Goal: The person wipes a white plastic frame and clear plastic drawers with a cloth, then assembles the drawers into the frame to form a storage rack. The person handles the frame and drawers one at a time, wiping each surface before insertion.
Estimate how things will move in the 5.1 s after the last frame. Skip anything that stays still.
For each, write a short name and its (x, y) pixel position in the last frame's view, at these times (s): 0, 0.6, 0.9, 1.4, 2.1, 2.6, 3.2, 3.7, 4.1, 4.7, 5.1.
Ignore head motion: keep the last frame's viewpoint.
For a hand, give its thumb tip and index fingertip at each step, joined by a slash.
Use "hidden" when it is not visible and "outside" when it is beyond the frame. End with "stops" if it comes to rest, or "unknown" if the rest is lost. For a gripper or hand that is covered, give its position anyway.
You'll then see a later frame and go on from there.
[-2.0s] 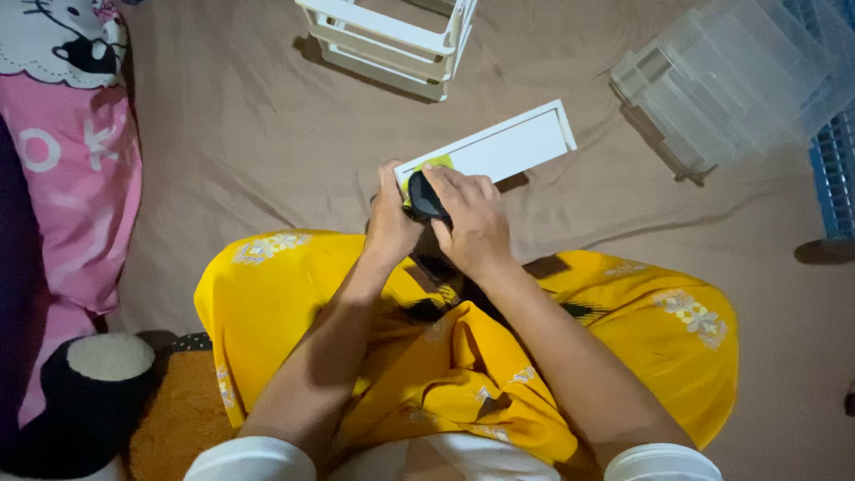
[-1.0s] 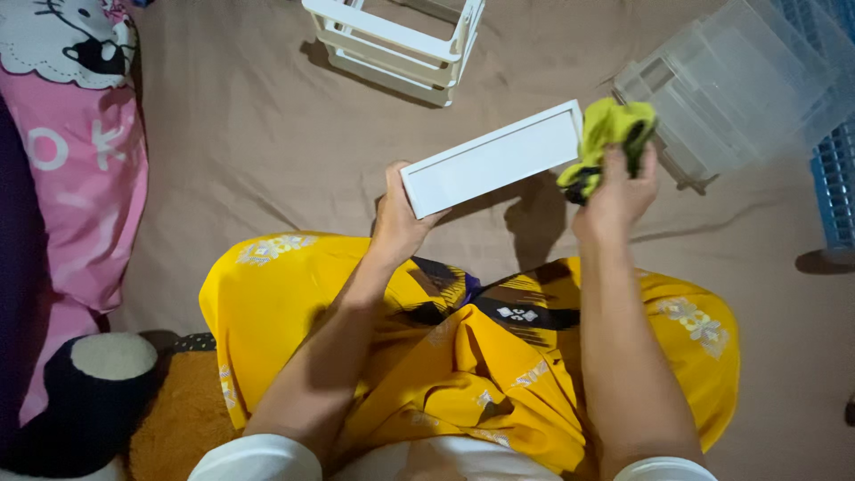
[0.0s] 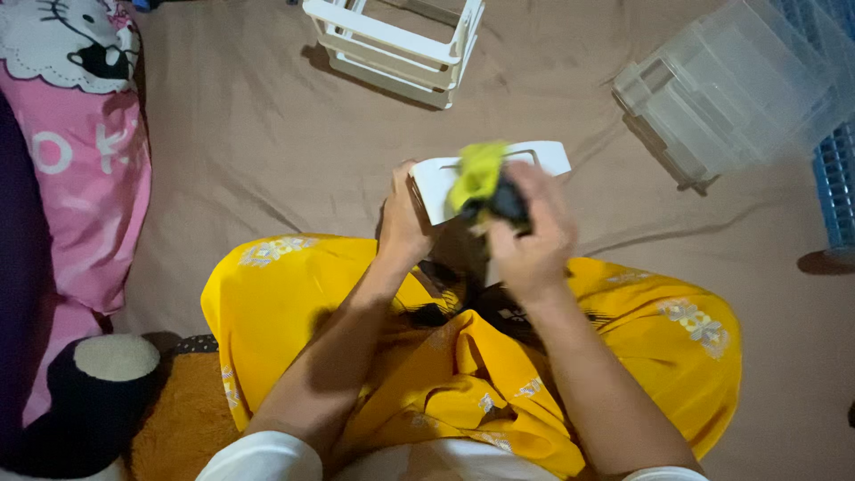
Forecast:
white plastic compartment tray: (489, 176) (488, 176) (476, 177) (477, 182) (485, 170) (482, 184) (482, 183) (464, 178) (465, 180) stops
yellow-green and grey cloth: (486, 186) (518, 172) (507, 174) (560, 161) (582, 149) (432, 159) (430, 168) (488, 205) (519, 175) (503, 144) (468, 145)
left hand: (450, 203)/(424, 174) (452, 199)/(423, 166) (462, 214)/(432, 149) (445, 210)/(426, 162) (435, 188)/(414, 168) (396, 174)/(419, 174) (403, 177)/(416, 166) (390, 171)/(409, 167) (394, 172)/(410, 166) stops
right hand: (500, 216)/(504, 173) (516, 194)/(523, 158) (519, 200)/(527, 164) (550, 172)/(572, 145) (581, 163)/(605, 131) (428, 190)/(426, 159) (431, 193)/(426, 163) (484, 230)/(489, 202) (518, 190)/(528, 166) (499, 161)/(507, 130) (468, 171)/(469, 136)

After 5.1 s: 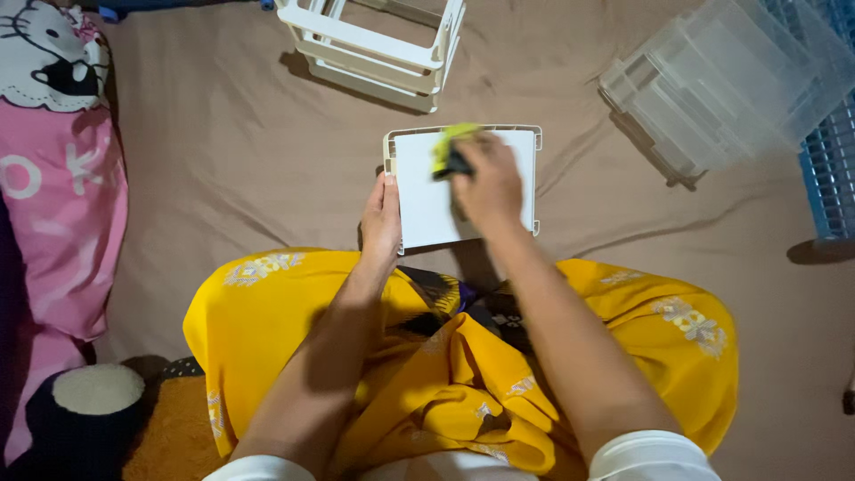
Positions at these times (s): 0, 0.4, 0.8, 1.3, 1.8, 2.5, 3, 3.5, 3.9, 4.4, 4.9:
white plastic compartment tray: (462, 186) (463, 183) (459, 183) (456, 180) (482, 165) (474, 186) (498, 167) (513, 166) (517, 164) (519, 174) (529, 160)
yellow-green and grey cloth: (456, 152) (482, 226) (491, 212) (482, 205) (593, 188) (605, 199) stops
white plastic rack frame: (374, 45) (374, 45) (374, 45) (374, 45) (374, 45) (374, 45) (374, 45) (381, 1) outside (350, 43) (320, 98)
left hand: (390, 178)/(407, 174) (388, 176)/(404, 171) (387, 176)/(404, 171) (412, 184)/(397, 171) (435, 203)/(411, 166) (415, 195)/(425, 159) (339, 99)/(322, 69) (313, 15)/outside (321, 61)/(296, 28) (393, 151)/(359, 129) (400, 182)/(392, 162)
right hand: (457, 177)/(457, 142) (489, 242)/(495, 217) (487, 231)/(494, 205) (484, 222)/(490, 195) (593, 176)/(614, 168) (456, 250)/(465, 205) (486, 234)/(481, 224) (491, 212)/(499, 206) (512, 190)/(509, 178) (506, 188)/(516, 169) (507, 224)/(493, 214)

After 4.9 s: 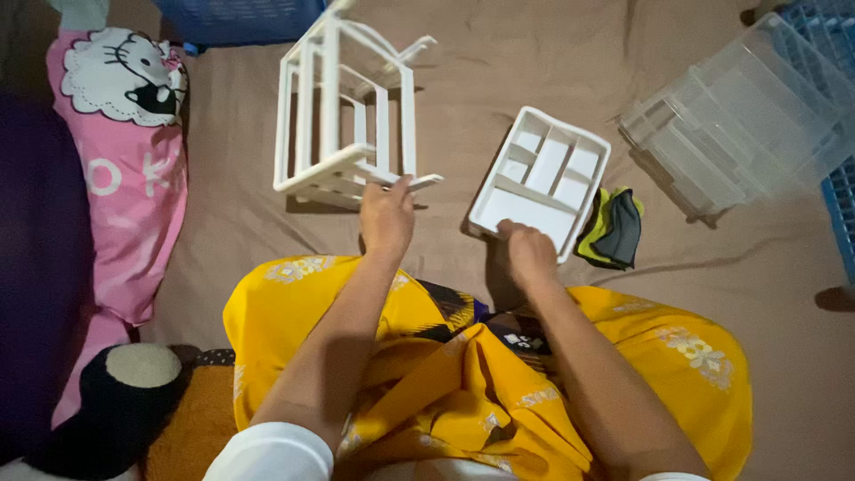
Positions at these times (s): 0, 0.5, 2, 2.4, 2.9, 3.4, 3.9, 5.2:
white plastic compartment tray: (540, 184) (545, 180) (511, 139) (522, 140) (531, 190) (530, 199) (524, 202) (522, 195)
white plastic rack frame: (350, 114) (393, 122) (396, 138) (401, 141) (392, 181) (400, 188) stops
left hand: (414, 196)/(409, 177) (444, 242)/(433, 210) (418, 197)/(423, 196) (432, 200)/(427, 177) (433, 187)/(436, 169) (439, 183)/(445, 163) (440, 177)/(446, 167) (447, 177)/(447, 160)
right hand: (515, 243)/(502, 233) (479, 231)/(494, 226) (530, 195)/(520, 190) (547, 183)/(527, 177) (546, 182)/(590, 123) (549, 171)/(562, 155) (530, 174)/(541, 156) (526, 173)/(537, 151)

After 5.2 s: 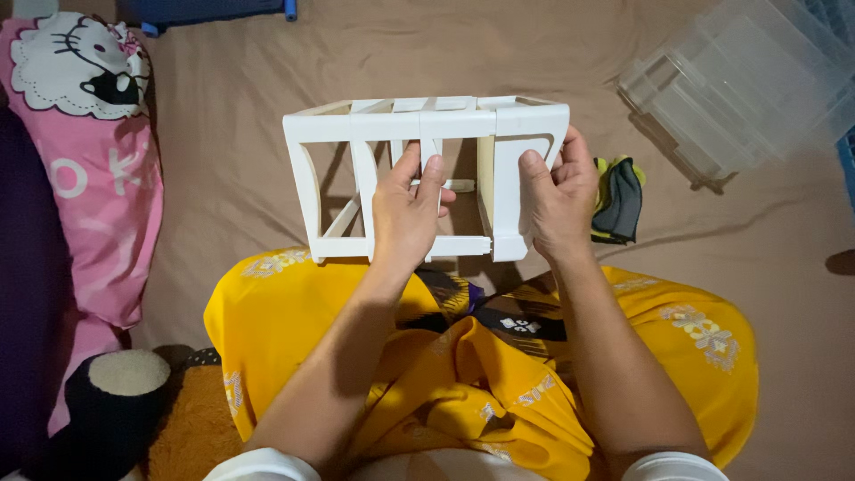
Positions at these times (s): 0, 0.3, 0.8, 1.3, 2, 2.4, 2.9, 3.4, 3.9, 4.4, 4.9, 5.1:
white plastic compartment tray: (522, 176) (524, 176) (526, 164) (527, 168) (526, 178) (528, 184) (523, 184) (522, 185) (521, 180) (533, 147) stops
white plastic rack frame: (387, 176) (390, 176) (390, 169) (390, 174) (390, 182) (395, 186) (392, 187) (390, 190) (390, 185) (399, 151) (401, 155) (401, 158)
left hand: (440, 161)/(439, 140) (452, 181)/(424, 141) (455, 181)/(407, 124) (458, 183)/(407, 131) (458, 199)/(410, 148) (452, 211)/(423, 180) (469, 172)/(462, 131) (471, 175)/(461, 144) (470, 163)/(459, 126) (467, 218)/(449, 182) (479, 242)/(467, 211) (480, 242)/(466, 215)
right hand: (526, 152)/(539, 127) (531, 150)/(542, 126) (539, 146)/(527, 138) (546, 147)/(532, 136) (536, 148)/(531, 141) (537, 150)/(557, 115) (535, 154)/(557, 121) (526, 160)/(548, 129) (523, 165)/(560, 115) (537, 152)/(520, 148) (544, 156)/(526, 149) (543, 160)/(526, 149)

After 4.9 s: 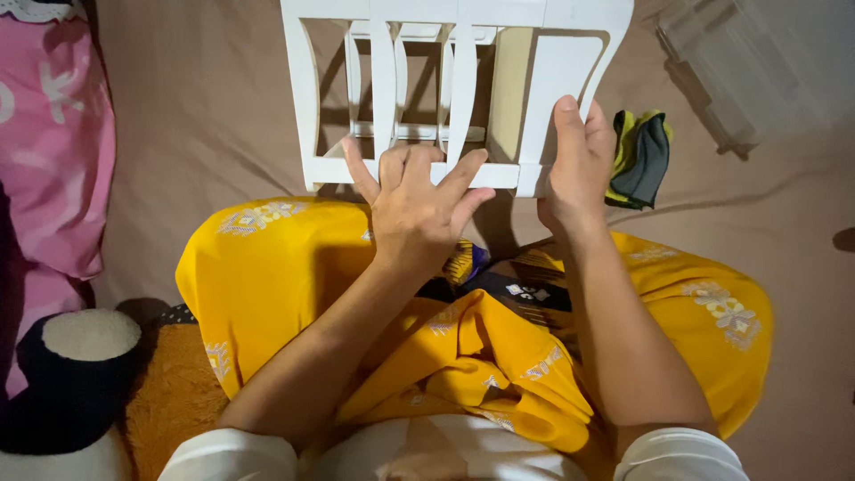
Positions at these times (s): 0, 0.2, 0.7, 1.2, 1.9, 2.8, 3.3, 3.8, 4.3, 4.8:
white plastic compartment tray: (558, 91) (558, 94) (559, 102) (557, 127) (539, 125) (554, 63) (547, 64) (566, 18) (552, 74) (554, 85)
white plastic rack frame: (407, 88) (408, 92) (405, 101) (414, 115) (402, 120) (428, 52) (418, 54) (409, 16) (424, 65) (426, 74)
left hand: (491, 194)/(480, 158) (492, 195)/(480, 163) (494, 201)/(480, 172) (496, 219)/(481, 185) (472, 133)/(470, 80) (456, 176)/(420, 128) (400, 62)/(392, 27) (398, 114)/(391, 97) (409, 168)/(396, 163) (481, 174)/(481, 98)
right hand: (571, 98)/(549, 89) (569, 103)/(549, 89) (563, 111)/(547, 103) (619, 83)/(615, 72) (559, 94)/(565, 102) (552, 99)/(558, 80) (541, 112)/(548, 88) (553, 115)/(552, 105) (580, 121)/(574, 93) (570, 145)/(571, 103)

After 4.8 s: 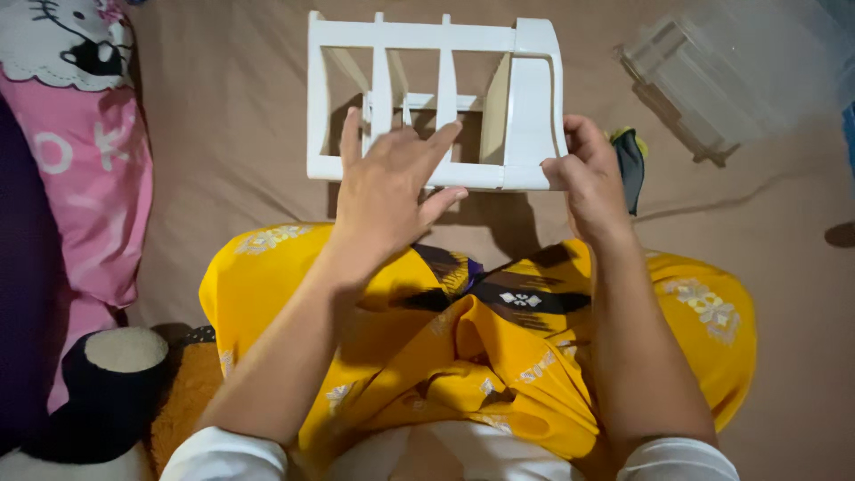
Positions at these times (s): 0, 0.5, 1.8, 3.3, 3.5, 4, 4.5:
white plastic compartment tray: (530, 107) (528, 129) (528, 138) (513, 184) (511, 185) (504, 189) (528, 144)
white plastic rack frame: (410, 104) (406, 129) (402, 137) (395, 173) (392, 176) (393, 174) (415, 114)
left hand: (464, 191)/(458, 123) (472, 223)/(458, 193) (475, 232)/(459, 206) (450, 171)/(433, 123) (445, 177)/(435, 139) (449, 185)/(436, 146) (486, 238)/(481, 205)
right hand: (549, 161)/(548, 122) (556, 140)/(527, 128) (532, 149)/(517, 142) (554, 122)/(501, 133) (537, 134)/(492, 146) (519, 148)/(494, 162) (533, 142)/(551, 125)

